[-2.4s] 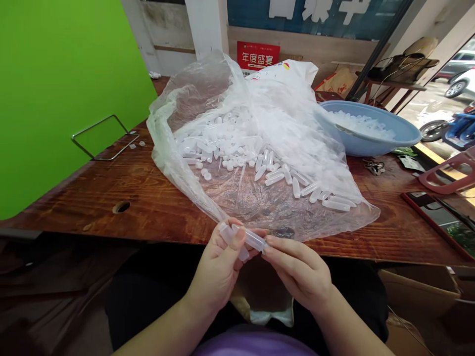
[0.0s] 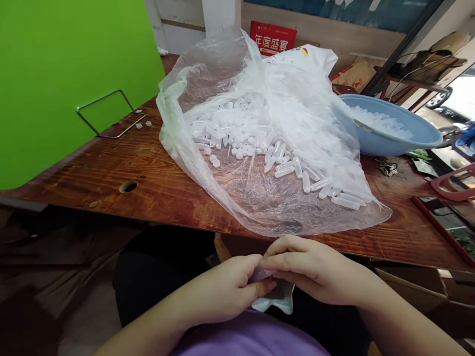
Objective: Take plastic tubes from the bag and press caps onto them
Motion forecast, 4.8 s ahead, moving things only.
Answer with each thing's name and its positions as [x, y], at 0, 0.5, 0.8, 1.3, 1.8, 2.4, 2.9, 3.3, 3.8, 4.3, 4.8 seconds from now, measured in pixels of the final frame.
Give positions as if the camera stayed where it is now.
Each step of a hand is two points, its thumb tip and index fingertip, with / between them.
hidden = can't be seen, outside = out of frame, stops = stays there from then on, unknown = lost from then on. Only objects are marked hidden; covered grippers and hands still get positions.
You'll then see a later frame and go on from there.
translucent plastic tube: hidden hidden hidden hidden hidden hidden [272, 264] [265, 282] [263, 290] [265, 288] [269, 275]
left hand: [275, 282]/[279, 280] [262, 276]/[266, 279] [266, 283]/[266, 285] [268, 286]/[276, 293] [268, 285]/[261, 259] [266, 168]/[268, 165] [275, 276]/[283, 271] [266, 297]/[276, 291] [263, 317]/[274, 314] [267, 325]/[278, 316] [268, 298]/[278, 283]
right hand: [279, 276]/[255, 275] [272, 273]/[267, 267] [265, 283]/[270, 272] [251, 274]/[266, 280] [293, 155]/[290, 160] [289, 159]/[286, 155] [297, 273]/[280, 269] [283, 297]/[262, 295] [280, 308]/[266, 301] [277, 299]/[263, 297] [269, 280]/[274, 277]

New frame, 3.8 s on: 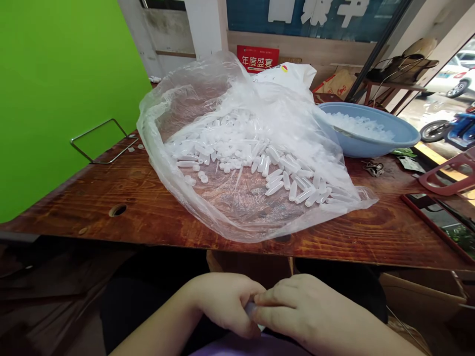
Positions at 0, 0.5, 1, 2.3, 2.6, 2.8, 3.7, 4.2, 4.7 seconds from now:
translucent plastic tube: [250, 309] [253, 306] [259, 291] hidden hidden hidden hidden hidden hidden
translucent plastic tube: hidden hidden hidden hidden hidden [252, 212] [237, 247] [261, 293] [258, 279]
small white cap: hidden hidden hidden hidden hidden hidden [242, 236] [274, 285] [271, 270]
left hand: [251, 340]/[264, 334] [254, 348]/[267, 337] [257, 317]/[268, 299] [288, 193]/[286, 190] [266, 206]/[267, 203] [240, 219]/[249, 215] [245, 251]/[254, 247] [260, 316]/[264, 320] [270, 283]/[262, 290]
right hand: [266, 327]/[252, 321] [264, 318]/[251, 317] [256, 297]/[265, 293] [291, 191]/[292, 197] [251, 164]/[248, 166] [237, 166]/[234, 162] [238, 245]/[227, 225] [274, 299]/[261, 282] [261, 276]/[278, 279]

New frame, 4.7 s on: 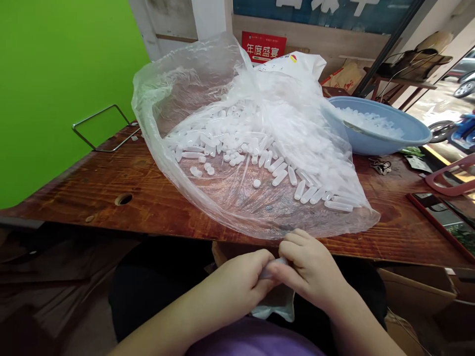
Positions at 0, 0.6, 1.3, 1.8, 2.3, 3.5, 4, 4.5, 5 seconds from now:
translucent plastic tube: [269, 271] [269, 282] [259, 276] hidden hidden hidden hidden hidden hidden
translucent plastic tube: hidden hidden hidden hidden hidden [258, 252] [261, 255] [263, 276] hidden
small white cap: [257, 183] [257, 183] [257, 183] hidden hidden [283, 258] [284, 261] [285, 286] hidden
left hand: [281, 276]/[271, 282] [270, 287]/[273, 296] [260, 282]/[262, 293] [277, 205]/[276, 216] [296, 186]/[298, 176] unknown
right hand: [275, 268]/[288, 272] [273, 267]/[278, 285] [259, 275]/[266, 273] [263, 196]/[257, 195] [298, 227]/[291, 217] [280, 260]/[274, 267] [283, 265]/[270, 267] [281, 232]/[284, 251] [289, 176]/[289, 172]

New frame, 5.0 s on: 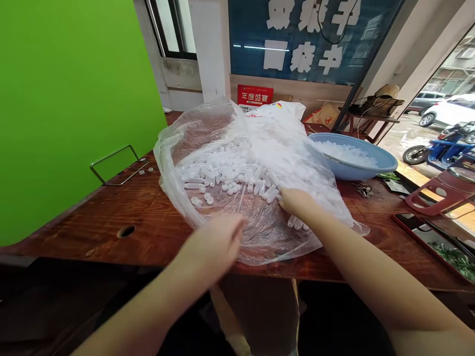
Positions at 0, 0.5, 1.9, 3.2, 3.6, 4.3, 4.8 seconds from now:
translucent plastic tube: hidden [289, 234] [272, 285] hidden hidden hidden hidden
translucent plastic tube: hidden hidden [294, 216] [282, 212] [272, 215] [260, 261] [267, 281]
small white cap: hidden hidden [208, 201] hidden hidden [249, 262] [254, 279]
left hand: [238, 229]/[243, 228] [223, 207]/[219, 205] [261, 276]/[276, 264] [213, 208]/[220, 202] [200, 204]/[204, 205] [253, 276]/[257, 259] [254, 289]/[261, 276]
right hand: [282, 202]/[282, 198] [289, 236]/[291, 217] [276, 283]/[269, 278] [290, 215]/[290, 214] [273, 219]/[276, 216] [273, 274]/[261, 262] [266, 293]/[262, 285]

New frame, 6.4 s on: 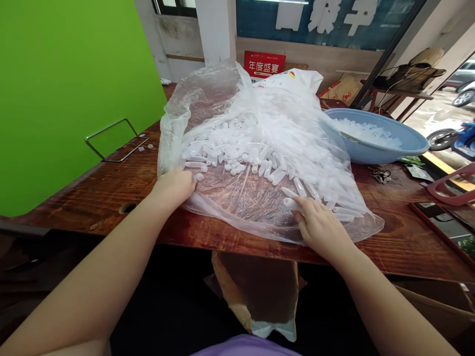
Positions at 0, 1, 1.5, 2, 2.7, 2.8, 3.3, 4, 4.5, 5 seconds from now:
translucent plastic tube: [292, 205] [278, 254] [272, 267] [264, 272] hidden hidden hidden hidden hidden hidden
translucent plastic tube: [292, 194] [291, 198] [291, 198] [291, 198] [289, 199] [301, 216] [297, 261] [273, 280] [272, 280] [261, 291]
small white cap: [200, 176] [200, 176] [200, 176] [200, 176] [223, 211] [229, 220] [260, 265] [262, 276] hidden hidden
right hand: [295, 211]/[290, 201] [277, 255]/[270, 239] [275, 255]/[271, 260] [264, 265]/[269, 279] [286, 203]/[284, 185] [289, 214]/[288, 193] [296, 267]/[297, 256] [282, 299]/[270, 280] [273, 285]/[266, 281] [263, 279]/[267, 326]

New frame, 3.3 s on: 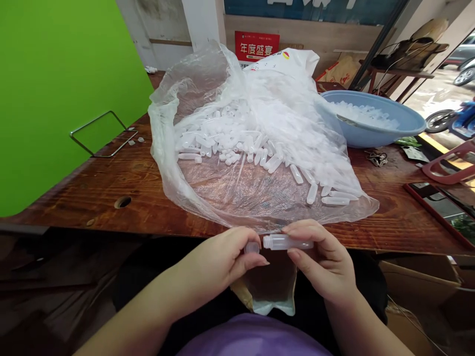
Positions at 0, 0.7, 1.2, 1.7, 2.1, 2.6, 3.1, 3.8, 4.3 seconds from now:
translucent plastic tube: [288, 242] [265, 262] [264, 262] [253, 272] [261, 282] hidden hidden hidden hidden
translucent plastic tube: [296, 174] [296, 174] [296, 174] [296, 174] [296, 174] [287, 178] [267, 216] [273, 239] [276, 246]
small white cap: [252, 248] [254, 258] hidden hidden hidden hidden hidden hidden hidden
small white cap: hidden hidden hidden hidden hidden hidden [247, 194] [253, 225] [260, 242]
left hand: [262, 257]/[258, 255] [257, 260]/[264, 258] [245, 248]/[255, 241] [239, 251]/[247, 248] [262, 265]/[264, 260] [197, 160]/[205, 162] [244, 192]/[245, 180] [253, 220]/[253, 208] [260, 250]/[265, 238]
right hand: [290, 249]/[290, 239] [278, 279]/[265, 262] [268, 268]/[263, 265] [258, 262]/[264, 304] [295, 192]/[296, 193] [291, 185]/[292, 183] [276, 225]/[269, 209] [284, 250]/[280, 235] [286, 240]/[272, 233]

